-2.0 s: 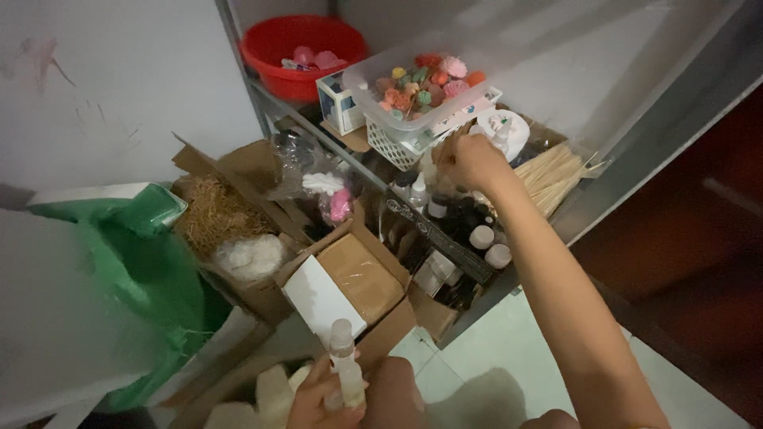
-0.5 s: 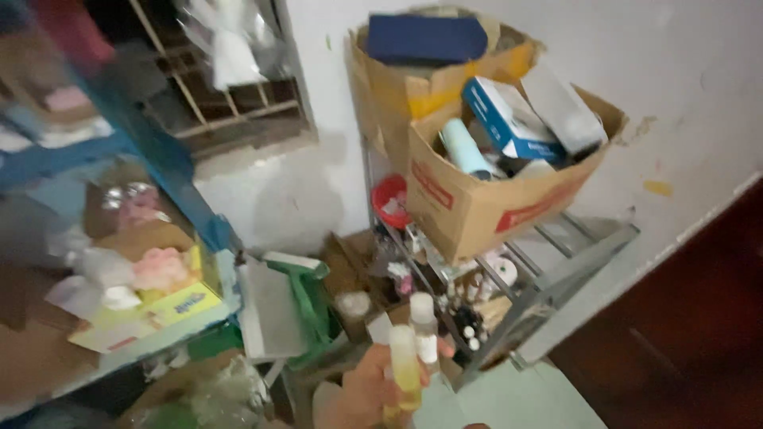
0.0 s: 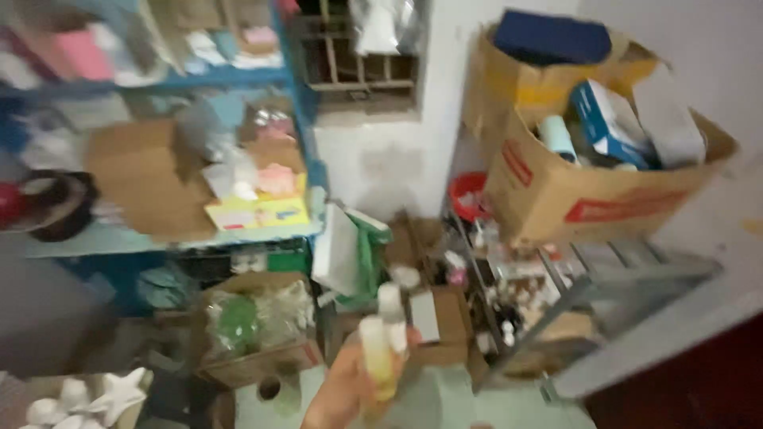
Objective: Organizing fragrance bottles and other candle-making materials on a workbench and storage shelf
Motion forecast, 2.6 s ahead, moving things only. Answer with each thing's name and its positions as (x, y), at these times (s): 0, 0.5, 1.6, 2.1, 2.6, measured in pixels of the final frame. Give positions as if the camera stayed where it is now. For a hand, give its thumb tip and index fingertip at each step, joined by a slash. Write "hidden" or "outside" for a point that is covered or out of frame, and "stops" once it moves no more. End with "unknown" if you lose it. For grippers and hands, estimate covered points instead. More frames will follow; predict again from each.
clear fragrance bottle with white label: (392, 317) outside outside outside outside
yellow fragrance bottle with white cap: (378, 356) outside outside outside outside
left hand: (377, 382)/(403, 354) outside outside outside outside

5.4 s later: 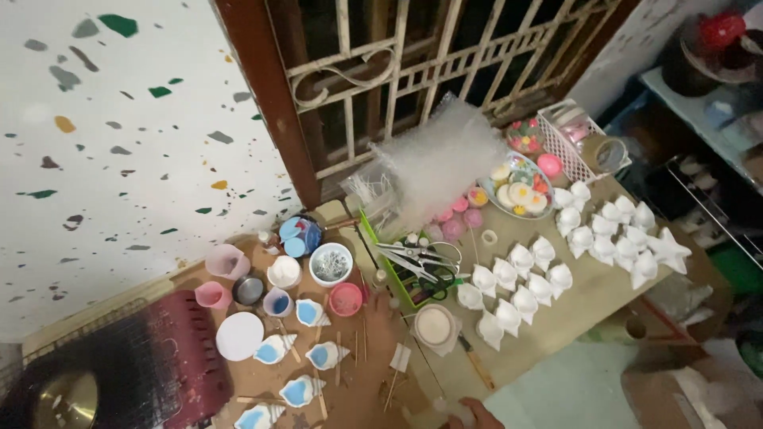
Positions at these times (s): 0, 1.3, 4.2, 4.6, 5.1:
bunch of metal scissors with black handles: (420, 265) (420, 265) (615, 302) (583, 303) (580, 301)
left hand: (393, 313)/(388, 292) (405, 328)/(401, 308) (369, 358)/(362, 352) (416, 322)/(413, 317) (405, 288)/(401, 279)
right hand: (453, 419)/(460, 403) (418, 356)/(423, 348) (607, 315)/(625, 312) (580, 313)/(591, 302) (577, 308)/(585, 291)

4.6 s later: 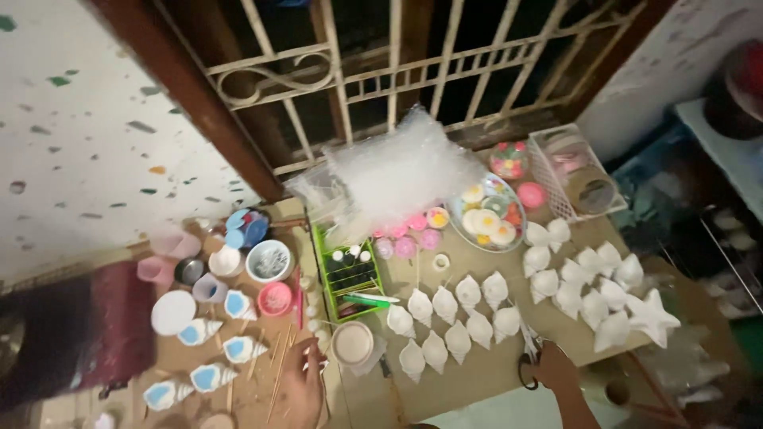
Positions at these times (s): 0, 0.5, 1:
left hand: (315, 349)/(318, 342) (309, 313)/(308, 303) (310, 314)/(285, 282)
right hand: (526, 364)/(542, 355) (528, 357)/(542, 341) (523, 326)/(543, 324)

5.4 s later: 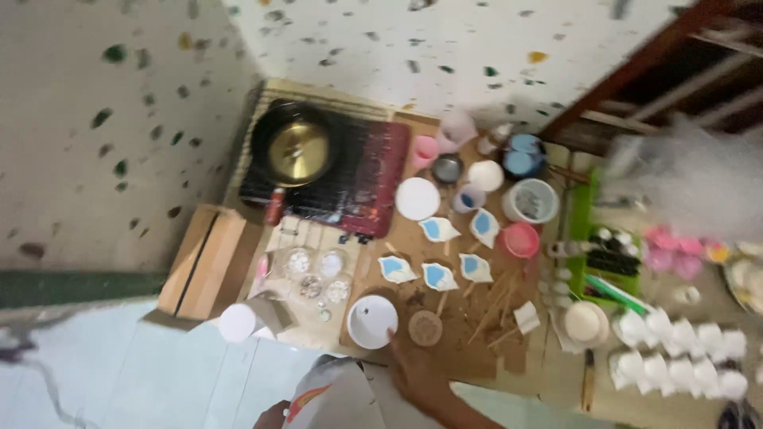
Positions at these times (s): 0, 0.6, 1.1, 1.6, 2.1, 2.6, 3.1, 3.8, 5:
small bottle of yellow fragrance oil: (560, 303) (560, 303) (560, 303) (560, 303) (560, 303) (560, 295) (580, 312) hidden hidden
left hand: (290, 410)/(294, 403) (361, 345)/(356, 307) (360, 342)/(355, 296) (360, 340)/(356, 295) (352, 341)/(348, 300) (344, 340)/(339, 308) (343, 338)/(338, 309) (338, 339)/(329, 312) (337, 338)/(326, 311)
right hand: (393, 364)/(390, 324) (383, 364)/(373, 335) (382, 356)/(372, 335) (383, 356)/(375, 334) (530, 295)/(547, 292) (550, 286)/(553, 281) (567, 288)/(567, 284) (535, 278)/(558, 269) (540, 260)/(548, 266)

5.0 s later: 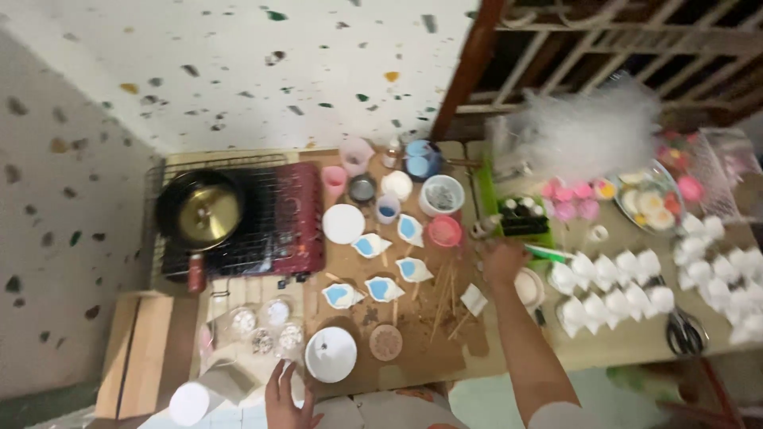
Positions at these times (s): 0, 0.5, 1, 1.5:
translucent pale pink measuring cup: (355, 156) (355, 156) (367, 155) (418, 185)
right hand: (479, 245)/(489, 248) (479, 229)/(488, 227) (380, 155)/(389, 160) (434, 194)/(439, 201)

